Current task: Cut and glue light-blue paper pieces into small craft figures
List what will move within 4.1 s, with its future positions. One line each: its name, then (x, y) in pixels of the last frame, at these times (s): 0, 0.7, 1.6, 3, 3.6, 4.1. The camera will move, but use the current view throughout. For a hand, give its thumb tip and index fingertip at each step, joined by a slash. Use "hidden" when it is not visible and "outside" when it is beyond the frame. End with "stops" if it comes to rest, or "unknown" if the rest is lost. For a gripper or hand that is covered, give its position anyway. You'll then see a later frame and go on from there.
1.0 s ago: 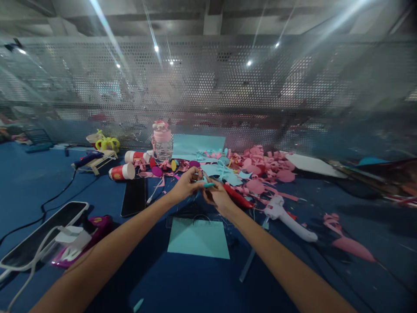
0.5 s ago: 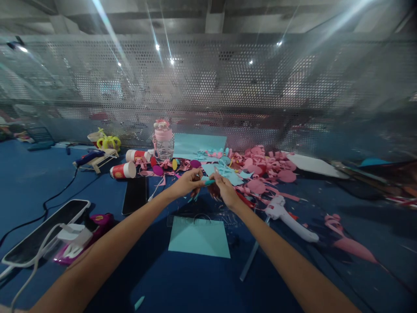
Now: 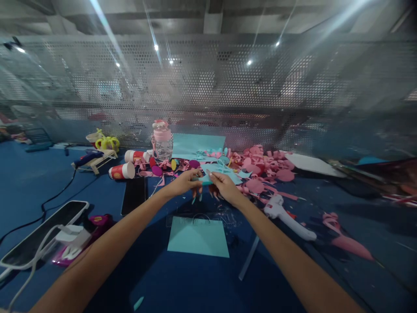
left hand: (208, 183)/(202, 181) (209, 181)/(202, 184) (205, 174)/(199, 185) (207, 192)/(208, 183) stops
right hand: (207, 174)/(209, 184) (203, 177)/(199, 182) (207, 174)/(203, 186) (205, 181)/(202, 189) (203, 182)/(198, 184) (205, 180)/(199, 184)

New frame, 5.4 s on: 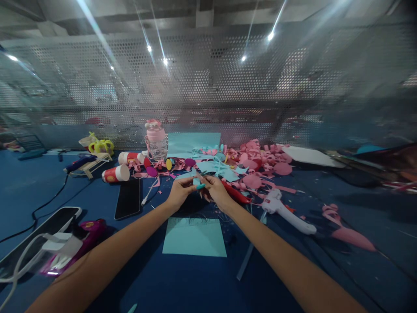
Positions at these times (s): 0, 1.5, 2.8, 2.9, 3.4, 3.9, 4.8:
left hand: (201, 187)/(201, 178) (194, 178)/(191, 186) (197, 179)/(193, 187) (196, 178)/(193, 186) (198, 181)/(191, 188) (199, 181)/(190, 188) (198, 180)/(196, 188)
right hand: (198, 176)/(195, 181) (198, 182)/(200, 179) (198, 188)/(200, 181) (197, 188)/(200, 181) (198, 188)/(202, 185) (196, 191)/(201, 186) (202, 176)/(202, 187)

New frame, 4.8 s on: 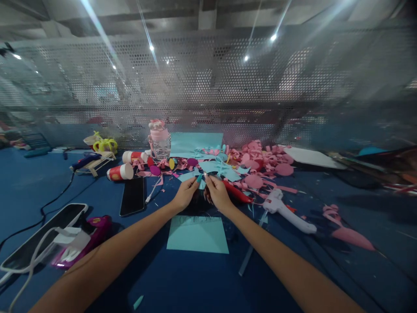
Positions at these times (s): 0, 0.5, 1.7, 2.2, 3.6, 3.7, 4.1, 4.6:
left hand: (202, 180)/(199, 187) (204, 184)/(199, 191) (199, 183)/(198, 189) (192, 178)/(191, 185) (198, 183)/(198, 181) (198, 180)/(198, 182) (196, 179)/(194, 186) (200, 184)/(198, 183)
right hand: (205, 176)/(205, 186) (206, 177)/(205, 186) (202, 181)/(204, 192) (200, 183)/(204, 193) (205, 179)/(206, 188) (204, 179)/(206, 189) (201, 180)/(205, 191) (206, 179)/(207, 188)

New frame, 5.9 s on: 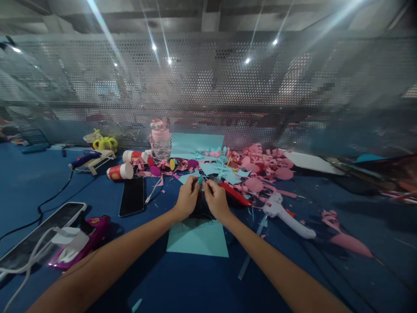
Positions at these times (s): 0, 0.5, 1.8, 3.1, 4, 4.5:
small light-blue paper piece: (200, 180) (199, 179) (197, 180) (204, 186) (205, 187) (201, 185)
left hand: (200, 182)/(201, 183) (199, 180)/(198, 185) (197, 178)/(197, 183) (204, 188)/(204, 181) (205, 194)/(202, 188) (203, 184)/(198, 191)

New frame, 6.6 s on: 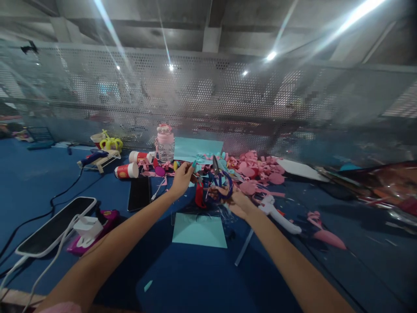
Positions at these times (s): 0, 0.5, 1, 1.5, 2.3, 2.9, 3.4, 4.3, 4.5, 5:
small light-blue paper piece: (195, 166) (200, 165) (203, 165) (205, 167) (205, 168) stops
large blue-handled scissors: (219, 181) (228, 182) (216, 192) (216, 189) stops
left hand: (195, 165)/(194, 169) (201, 162)/(199, 165) (205, 165)/(201, 165) (205, 166)/(201, 166) (206, 168)/(201, 164) stops
right hand: (216, 187)/(214, 190) (218, 186)/(219, 191) (220, 200)/(209, 200) (215, 194)/(208, 196) (222, 195)/(212, 199) (218, 194)/(214, 201) (218, 193)/(214, 202) (220, 194)/(214, 204) (220, 193)/(213, 203) (216, 192)/(217, 203)

